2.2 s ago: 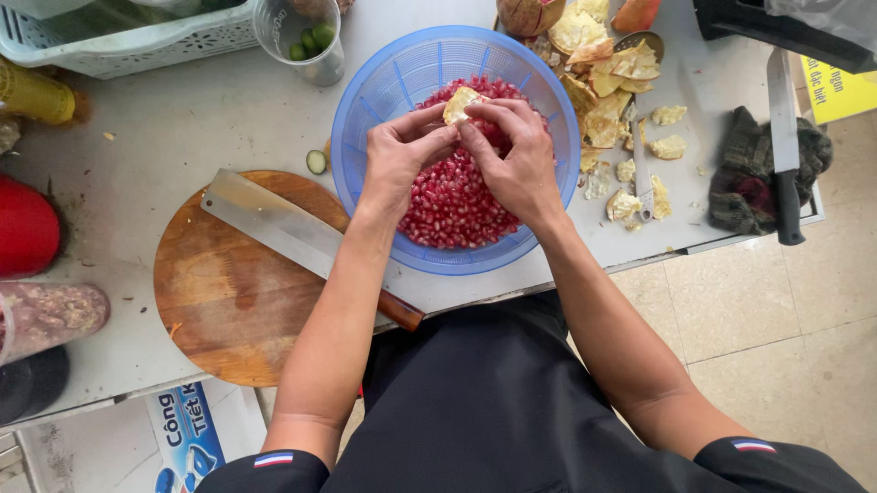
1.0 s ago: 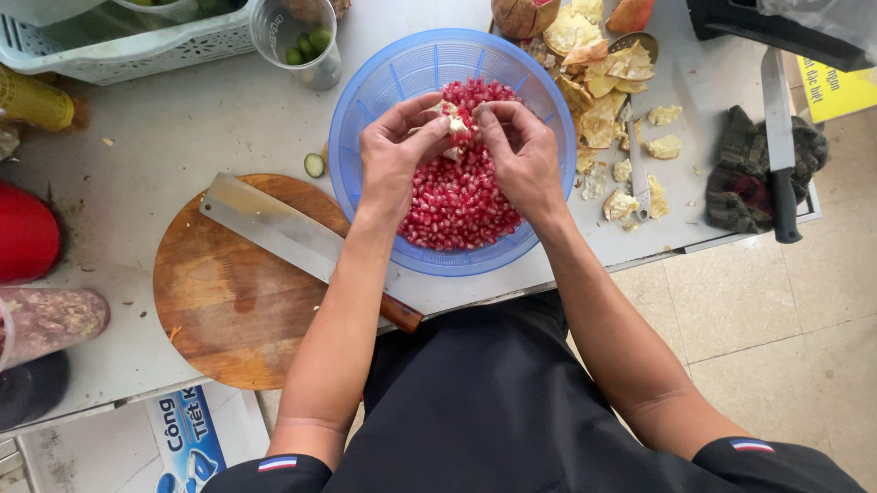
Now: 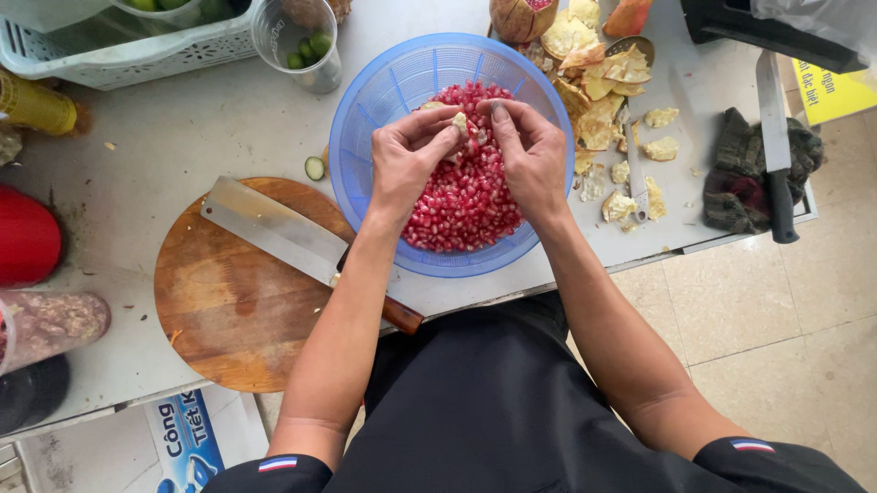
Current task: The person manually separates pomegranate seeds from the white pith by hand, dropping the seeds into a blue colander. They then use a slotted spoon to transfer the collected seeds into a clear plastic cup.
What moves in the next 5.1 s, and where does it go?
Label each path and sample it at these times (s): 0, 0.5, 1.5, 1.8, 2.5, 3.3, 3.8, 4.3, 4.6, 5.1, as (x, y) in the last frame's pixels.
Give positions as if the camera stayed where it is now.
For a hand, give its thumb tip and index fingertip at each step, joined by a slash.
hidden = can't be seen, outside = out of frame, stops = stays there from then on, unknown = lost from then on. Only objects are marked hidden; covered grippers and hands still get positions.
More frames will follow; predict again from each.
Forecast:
pomegranate segment with pith and seeds: (447, 123) (439, 133) (460, 129) (463, 119) (455, 144) (439, 149) (468, 134) (455, 139) (491, 121) (461, 122)
left hand: (453, 129)/(455, 108) (405, 116)/(395, 101) (456, 118)/(443, 92) (426, 98)/(442, 112) (423, 92)/(440, 122) (406, 94)/(440, 121) (459, 98)/(452, 129) (394, 92)/(415, 114) (432, 101)/(438, 132) (423, 92)/(447, 108)
right hand: (496, 111)/(482, 103) (581, 73)/(579, 59) (466, 135)/(463, 106) (484, 115)/(477, 105) (473, 115)/(457, 122) (603, 54)/(595, 55) (475, 128)/(470, 128) (506, 127)/(484, 127) (529, 120)/(512, 108) (462, 139)/(467, 114)

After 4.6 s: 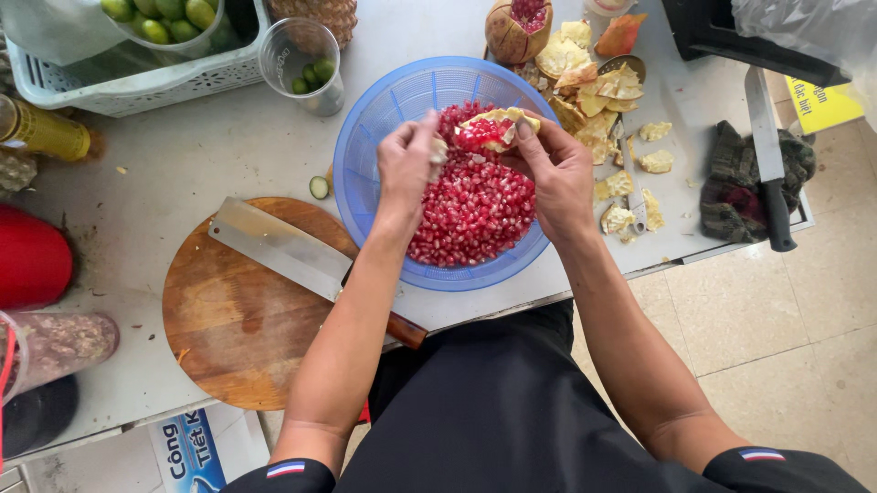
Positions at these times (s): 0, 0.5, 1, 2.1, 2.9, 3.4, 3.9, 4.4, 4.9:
pomegranate segment with pith and seeds: (489, 130) (460, 131) (459, 140) (440, 136) (475, 135) (471, 147) (468, 141) stops
long yellow-brown rind piece: hidden hidden hidden hidden (498, 130) (545, 123) (626, 95) stops
left hand: (431, 112)/(438, 142) (423, 103)/(446, 119) (424, 87)/(454, 114) (397, 80)/(424, 126) (493, 121)/(495, 128) (492, 138)/(493, 148) (495, 150)/(479, 120) (491, 155)/(481, 118) (485, 151)/(478, 116)
right hand: (525, 128)/(509, 117) (461, 147)/(465, 124) (480, 125)/(463, 134) (474, 151)/(475, 137) (510, 118)/(507, 119) (564, 111)/(565, 112) (535, 120)/(529, 106) (506, 120)/(493, 127) (501, 124)/(488, 124)

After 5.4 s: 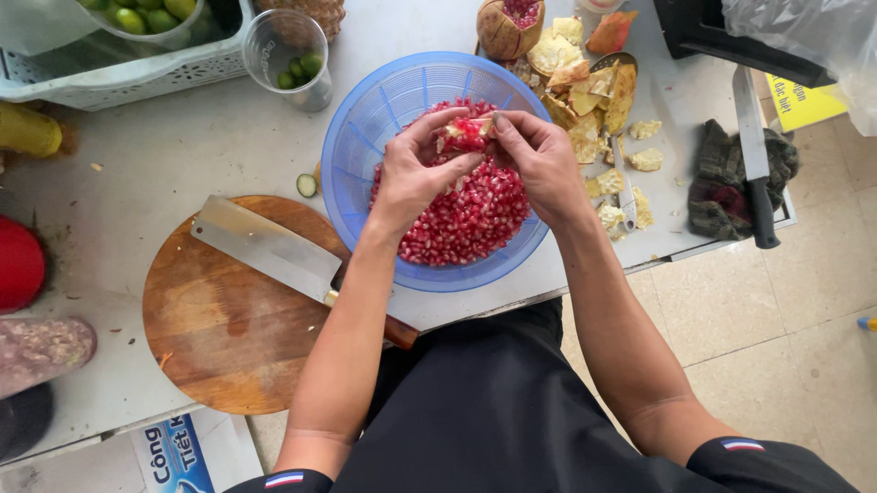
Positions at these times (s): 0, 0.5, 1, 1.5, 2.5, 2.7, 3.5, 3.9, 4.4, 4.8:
pomegranate segment with pith and seeds: (465, 134) (450, 129) (453, 126) (469, 132) (461, 124) (455, 121) (466, 124) (458, 115) (459, 120) (453, 122)
left hand: (476, 159)/(466, 112) (460, 143)/(459, 117) (462, 143)/(459, 115) (463, 146)/(461, 117) (435, 126)/(449, 109) (439, 129)/(448, 109) (451, 131)/(456, 106) (445, 127)/(445, 103) (461, 140)/(458, 109) (454, 137)/(437, 111)
right hand: (501, 120)/(483, 123) (471, 134)/(469, 116) (480, 125)/(473, 112) (506, 109)/(482, 110) (500, 113)/(492, 101) (483, 120)/(477, 104) (506, 107)/(485, 97) (484, 121)/(476, 104) (489, 110)/(473, 113) (495, 113)/(486, 104)

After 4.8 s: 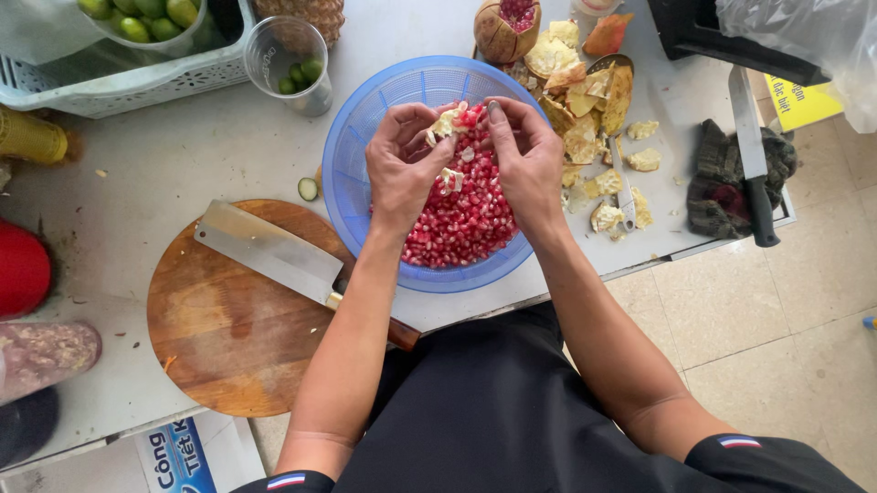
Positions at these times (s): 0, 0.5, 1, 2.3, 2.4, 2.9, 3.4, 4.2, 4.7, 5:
pomegranate segment with pith and seeds: (451, 123) (467, 123) (465, 120) (472, 123) (471, 129) (476, 136) (468, 122) (451, 127) (451, 120) (460, 118)
left hand: (452, 138)/(435, 113) (469, 142)/(461, 104) (464, 141)/(458, 103) (461, 139)/(463, 109) (460, 142)/(464, 113) (465, 151)/(472, 117) (454, 138)/(460, 105) (451, 130)/(453, 112) (443, 118)/(454, 101) (456, 119)/(461, 94)
right hand: (493, 114)/(484, 105) (474, 112)/(477, 94) (472, 112)/(473, 96) (492, 104)/(474, 112) (490, 108)/(477, 112) (489, 110)/(480, 115) (496, 121)/(477, 105) (481, 124)/(473, 122) (482, 141)/(470, 127) (487, 148)/(476, 133)

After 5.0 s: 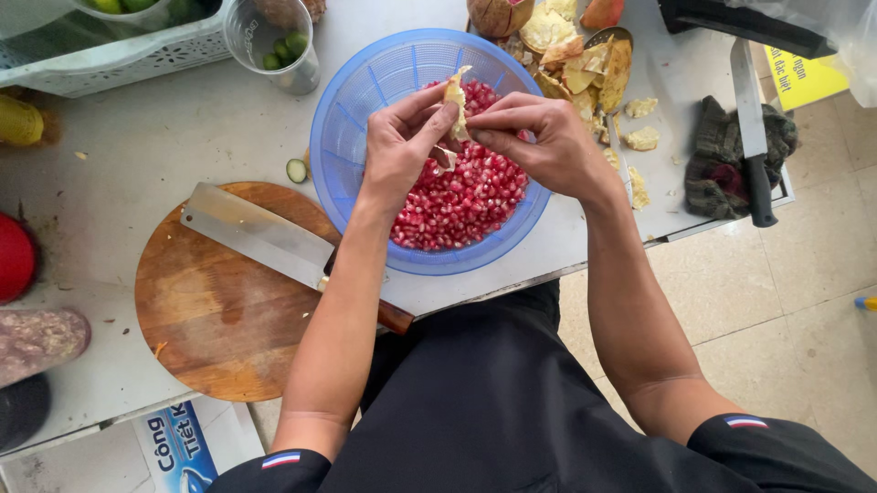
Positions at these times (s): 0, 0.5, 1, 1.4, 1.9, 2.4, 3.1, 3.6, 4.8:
pomegranate segment with pith and seeds: (455, 107) (597, 59) hidden hidden hidden hidden hidden hidden hidden
small white pith chunk with seeds: (445, 160) (445, 160) (445, 160) (454, 170) (385, 112) (351, 116) (337, 118) (334, 121) (326, 126)
left hand: (451, 107)/(456, 82) (586, 53)/(581, 28) (440, 131)/(443, 122) (455, 168)/(434, 158) (401, 93)/(398, 103) (385, 86)/(386, 89) stops
right hand: (482, 137)/(471, 121) (611, 72)/(618, 48) (468, 143)/(468, 130) (469, 135)/(476, 130) (525, 90)/(525, 72) (443, 131)/(424, 128) (447, 142)/(431, 143) (438, 153)/(439, 150) (435, 149)/(431, 139)

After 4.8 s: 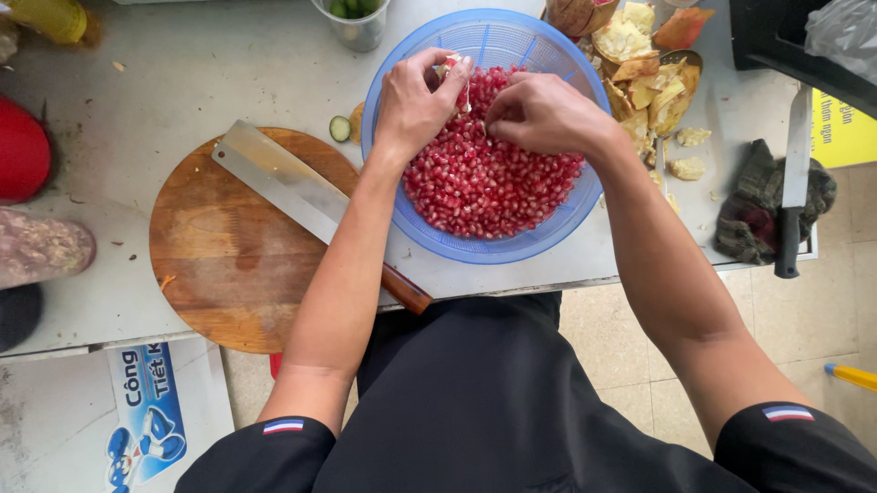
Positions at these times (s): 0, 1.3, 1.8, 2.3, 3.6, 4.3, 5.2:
small white pith chunk with seeds: (454, 81) (447, 68) (458, 79) (450, 102) (453, 101) stops
left hand: (465, 61)/(460, 64) (456, 45)/(454, 46) (455, 53)/(462, 62) (495, 87)/(495, 86) (497, 97)/(488, 81) (464, 59)/(476, 74) (466, 61)/(473, 73)
right hand: (496, 134)/(493, 123) (468, 158)/(464, 148) (473, 152)/(476, 138) (503, 80)/(500, 83) (602, 45)/(595, 55) (542, 90)/(543, 84) (509, 115)/(499, 106)

